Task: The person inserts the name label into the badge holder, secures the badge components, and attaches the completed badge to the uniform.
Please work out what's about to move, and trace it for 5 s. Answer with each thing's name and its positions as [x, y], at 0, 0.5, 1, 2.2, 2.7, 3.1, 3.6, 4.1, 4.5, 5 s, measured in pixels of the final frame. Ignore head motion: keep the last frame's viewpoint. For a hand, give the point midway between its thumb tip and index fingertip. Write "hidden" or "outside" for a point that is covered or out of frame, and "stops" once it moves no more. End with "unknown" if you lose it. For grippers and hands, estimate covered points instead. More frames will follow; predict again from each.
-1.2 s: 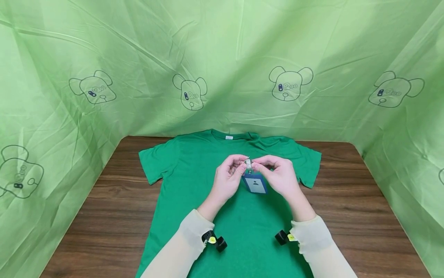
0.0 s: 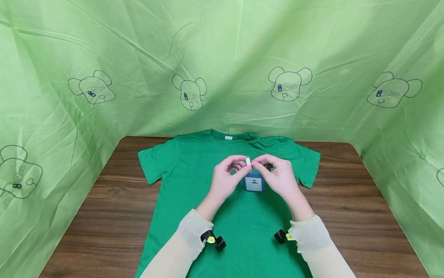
blue ID badge holder with metal clip: [254, 182] [251, 184] [249, 185] [248, 180] [243, 178] stops
left hand: [248, 164] [248, 164] [248, 165] [251, 155] [250, 151] stops
right hand: [252, 164] [252, 164] [252, 164] [263, 155] [263, 149] [262, 151] stops

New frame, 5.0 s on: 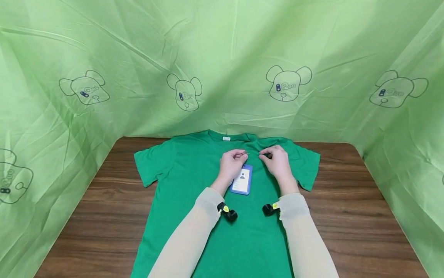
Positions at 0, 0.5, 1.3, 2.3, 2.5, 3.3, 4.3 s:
left hand: [246, 154] [250, 147] [253, 150] [253, 151] [252, 150] [254, 152] [256, 154]

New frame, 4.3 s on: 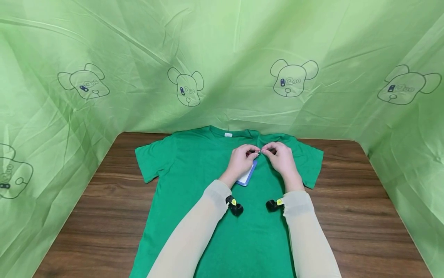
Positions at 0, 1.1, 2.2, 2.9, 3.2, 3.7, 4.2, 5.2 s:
blue ID badge holder with metal clip: [246, 174] [246, 174] [270, 175] [270, 175] [269, 176] [270, 176] [271, 179] [273, 181]

